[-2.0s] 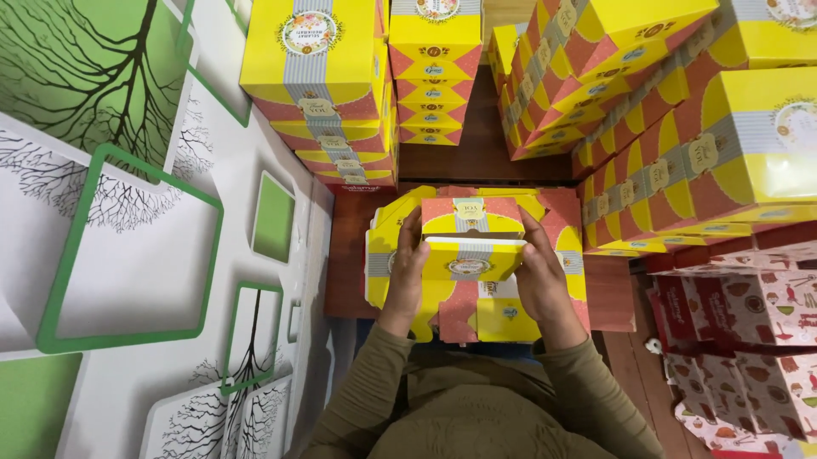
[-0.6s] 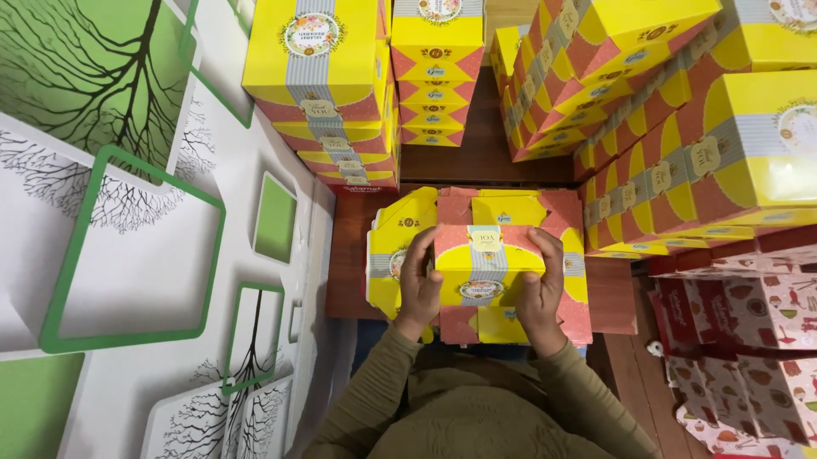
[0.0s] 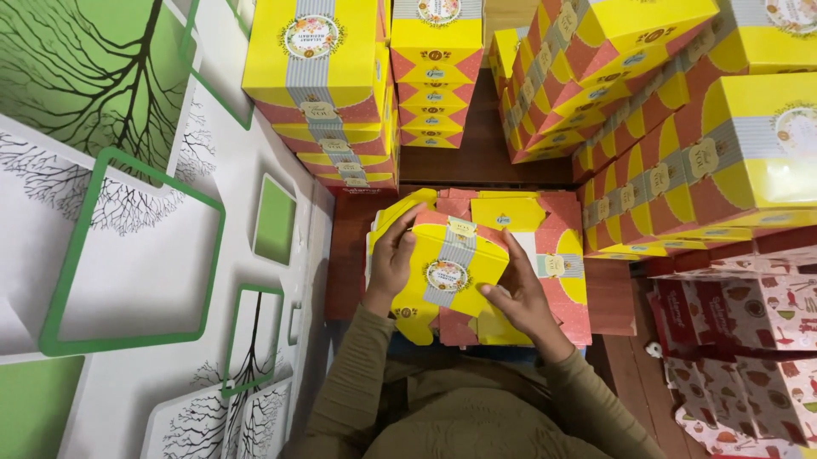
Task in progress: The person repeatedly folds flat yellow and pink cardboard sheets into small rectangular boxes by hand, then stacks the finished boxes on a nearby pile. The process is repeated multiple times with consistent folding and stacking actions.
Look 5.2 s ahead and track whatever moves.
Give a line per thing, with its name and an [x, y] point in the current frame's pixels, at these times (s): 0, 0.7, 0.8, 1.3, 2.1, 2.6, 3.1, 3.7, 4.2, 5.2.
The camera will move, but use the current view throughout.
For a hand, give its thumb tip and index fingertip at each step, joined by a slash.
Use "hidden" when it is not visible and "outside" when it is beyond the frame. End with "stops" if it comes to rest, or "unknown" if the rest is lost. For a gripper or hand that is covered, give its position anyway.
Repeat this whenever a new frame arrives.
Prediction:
yellow and pink cardboard box: [449, 265] [511, 125] [499, 88] [479, 24] [436, 21] stops
yellow and pink foldable cardboard box sheet: [511, 270] [511, 270] [511, 270] [511, 270] [511, 270] [511, 270] [478, 256] [492, 232] [494, 214] [466, 244]
left hand: [411, 238]/[422, 209] [430, 241]/[421, 214] [429, 241]/[420, 216] [427, 237]/[420, 215] [428, 237]/[422, 217] [395, 246]/[372, 223] [379, 240]/[371, 230] [348, 245]/[347, 243] [342, 238]/[330, 251] [371, 279]/[375, 281]
right hand: [484, 287]/[507, 231] [528, 184]/[585, 137] [519, 145]/[573, 96] [492, 28]/[531, 2] [469, 150]/[476, 121] [499, 274]/[501, 250] [531, 276]/[551, 245] [551, 236]/[603, 201] [584, 249]/[597, 246] [537, 297]/[538, 283]

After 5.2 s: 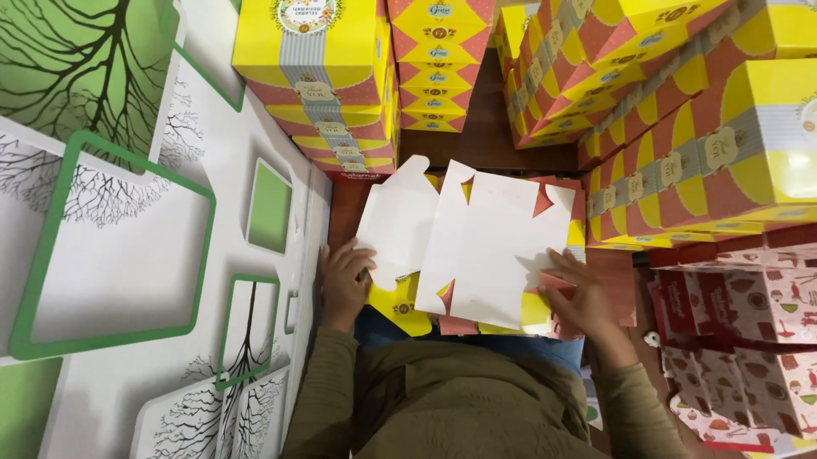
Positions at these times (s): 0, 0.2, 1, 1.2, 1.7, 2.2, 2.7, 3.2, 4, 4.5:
left hand: [370, 268]/[374, 270] [378, 266]/[379, 258] [418, 295]/[431, 268] [424, 328]/[437, 271] [436, 277]/[431, 261] [452, 245]/[452, 226] [475, 268]/[452, 218] [472, 267]/[451, 217] [474, 265]/[466, 228] [473, 265]/[465, 228]
right hand: [539, 289]/[540, 274] [542, 286]/[543, 270] [520, 288]/[511, 274] [498, 332]/[494, 282] [501, 334]/[495, 290] [510, 268]/[517, 242] [477, 238]/[493, 202] [514, 223]/[567, 192] [478, 245]/[478, 216] [513, 256]/[512, 227]

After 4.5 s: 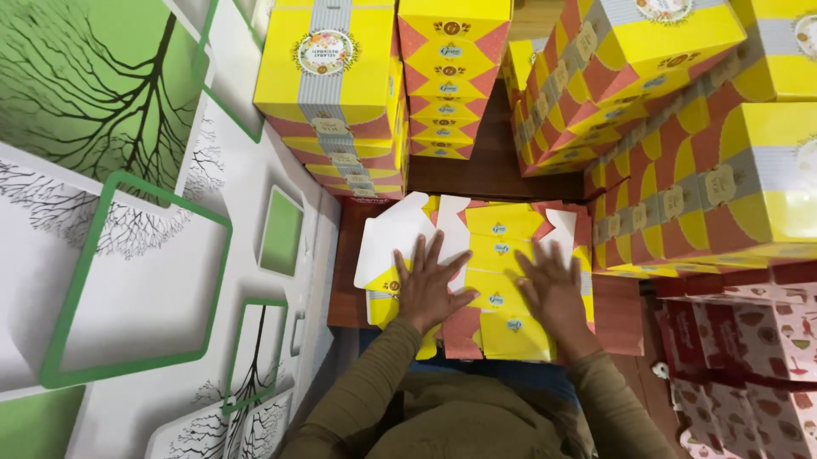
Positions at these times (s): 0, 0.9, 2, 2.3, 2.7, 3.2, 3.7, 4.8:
left hand: [478, 290]/[470, 253] [477, 291]/[471, 252] [480, 293]/[467, 259] [478, 296]/[447, 245] [466, 292]/[429, 235] [413, 233]/[390, 206] [409, 238]/[403, 230] [434, 283]/[440, 269]
right hand: [518, 282]/[517, 253] [543, 253]/[558, 242] [460, 250]/[464, 222] [456, 247]/[461, 228] [440, 261]/[441, 250] [431, 272]/[431, 246] [431, 272]/[431, 246] [555, 312]/[549, 305]

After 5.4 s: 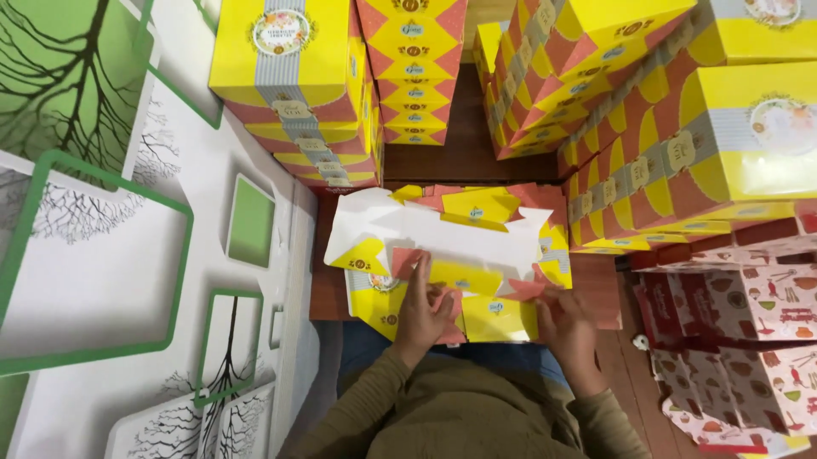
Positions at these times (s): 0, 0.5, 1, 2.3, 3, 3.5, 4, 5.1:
yellow and pink foldable cardboard box sheet: [449, 247] [449, 245] [445, 241] [434, 249] [432, 260] [435, 252] [435, 253] [462, 263]
left hand: [448, 293]/[422, 254] [456, 277]/[451, 274] [458, 272]/[454, 270] [447, 277]/[449, 269] [435, 243]/[459, 250] [433, 251]/[446, 246] [442, 259]/[457, 264] [431, 280]/[435, 254]
right hand: [533, 299]/[545, 290] [524, 300]/[518, 295] [502, 283]/[501, 275] [508, 232]/[533, 199] [497, 252]/[488, 248] [494, 268]/[492, 265] [487, 273]/[482, 266] [495, 258]/[500, 234]

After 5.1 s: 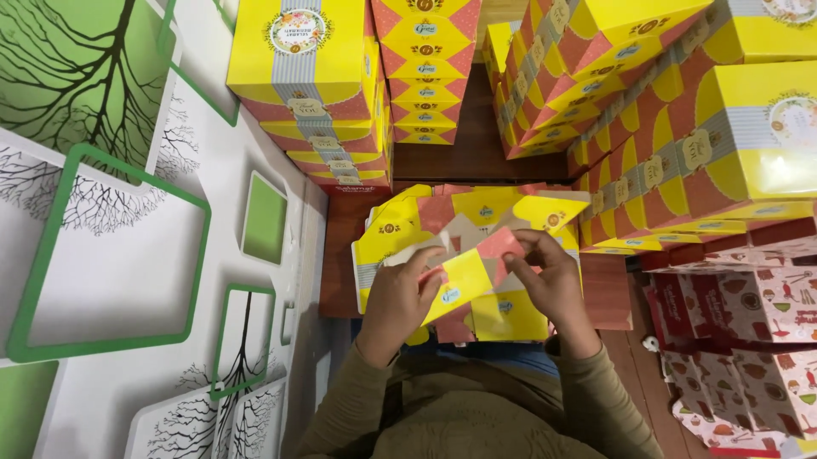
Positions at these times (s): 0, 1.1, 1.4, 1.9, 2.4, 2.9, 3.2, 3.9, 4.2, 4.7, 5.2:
yellow and pink foldable cardboard box sheet: [472, 261] [472, 253] [474, 246] [486, 227] [477, 242] [468, 245] [467, 244] [465, 245] [472, 237] [518, 214] [461, 253]
left hand: [443, 277]/[447, 252] [470, 289]/[472, 251] [476, 302]/[481, 256] [478, 282]/[469, 235] [408, 257]/[427, 249] [438, 255]/[467, 263] [432, 252]/[461, 262] [433, 251]/[455, 258] [453, 254]/[482, 255] [431, 271]/[442, 269] [441, 286]/[397, 218]
right hand: [506, 257]/[511, 232] [485, 279]/[475, 266] [489, 288]/[476, 280] [487, 274]/[482, 277] [478, 274]/[473, 272] [510, 249]/[493, 266] [493, 258]/[501, 277] [480, 265]/[479, 268] [477, 263]/[480, 264] [498, 261]/[502, 272] [508, 279]/[499, 280]

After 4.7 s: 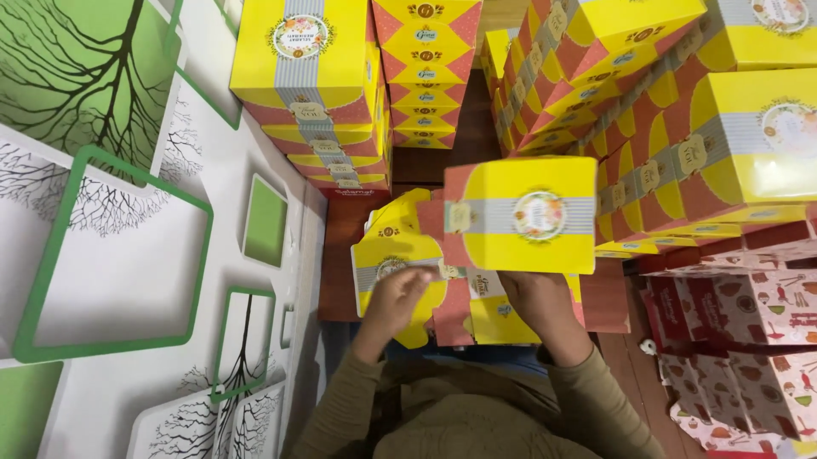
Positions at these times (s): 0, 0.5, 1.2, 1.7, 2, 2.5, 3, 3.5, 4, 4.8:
yellow and pink foldable cardboard box sheet: [517, 217] [460, 256] [466, 254] [472, 263] [478, 261] [476, 262] [453, 266] stops
left hand: [430, 273]/[441, 272] [441, 288]/[397, 221] [434, 275]/[414, 235] [469, 303]/[479, 287] [426, 280]/[388, 245] [428, 266]/[432, 237] [411, 284]/[418, 258] [403, 273]/[400, 251] [404, 264]/[400, 244] [413, 271]/[411, 249]
right hand: [497, 264]/[501, 274] [506, 282]/[497, 282] [501, 288]/[495, 258] [500, 301]/[498, 259] [512, 292]/[512, 247] [506, 290]/[505, 253] [482, 304]/[473, 261] [479, 292]/[514, 268] [477, 275]/[497, 240] [493, 261]/[489, 237]

